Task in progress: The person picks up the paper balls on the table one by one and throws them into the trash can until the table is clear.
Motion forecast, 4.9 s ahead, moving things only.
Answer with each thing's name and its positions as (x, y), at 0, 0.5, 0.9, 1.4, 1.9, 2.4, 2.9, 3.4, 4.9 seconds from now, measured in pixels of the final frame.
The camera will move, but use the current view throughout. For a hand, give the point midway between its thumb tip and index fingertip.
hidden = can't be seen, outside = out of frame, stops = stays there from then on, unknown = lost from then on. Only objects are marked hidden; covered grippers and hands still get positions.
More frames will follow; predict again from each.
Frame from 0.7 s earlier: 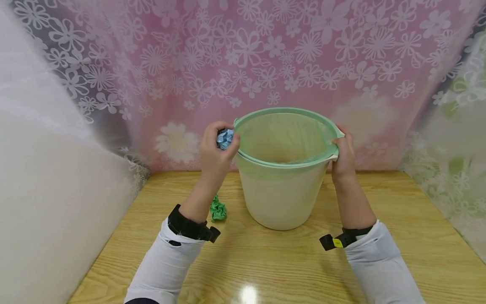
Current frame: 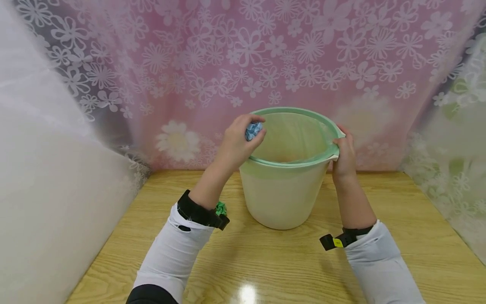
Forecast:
blue crumpled paper ball: (254, 132) (261, 151) hidden hidden hidden hidden hidden hidden hidden
green crumpled paper ball: (220, 209) (220, 209) (220, 209) (220, 209) (220, 209) (223, 209) (223, 211) (222, 212) (216, 128)
left hand: (268, 126) (273, 121) (261, 124) (230, 143) (230, 190) (233, 205) (230, 213) (229, 214) (227, 124)

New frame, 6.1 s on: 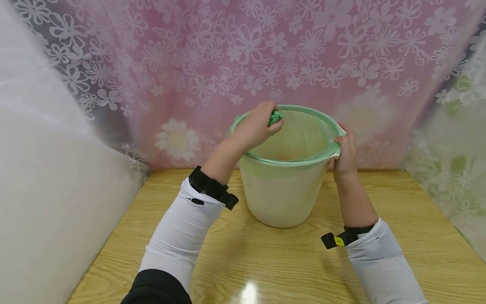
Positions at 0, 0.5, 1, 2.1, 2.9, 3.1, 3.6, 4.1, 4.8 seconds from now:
green crumpled paper ball: (274, 118) (278, 131) hidden hidden hidden hidden hidden hidden hidden
green crumpled paper ball: (216, 193) (216, 193) (216, 193) (216, 193) (223, 195) (226, 198) (220, 187) (209, 148) (259, 114)
left hand: (283, 119) (291, 125) (264, 108) (221, 155) (232, 194) (233, 198) (227, 188) (220, 146) (270, 111)

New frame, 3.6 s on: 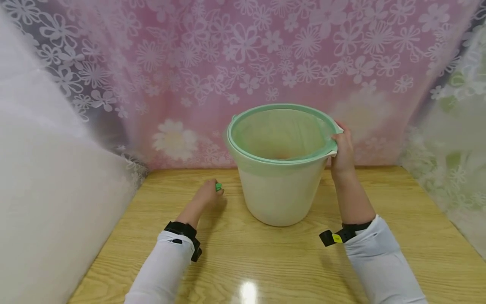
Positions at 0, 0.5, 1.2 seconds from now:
green crumpled paper ball: (218, 187) (206, 148) (256, 113)
left hand: (225, 188) (217, 145) (267, 110)

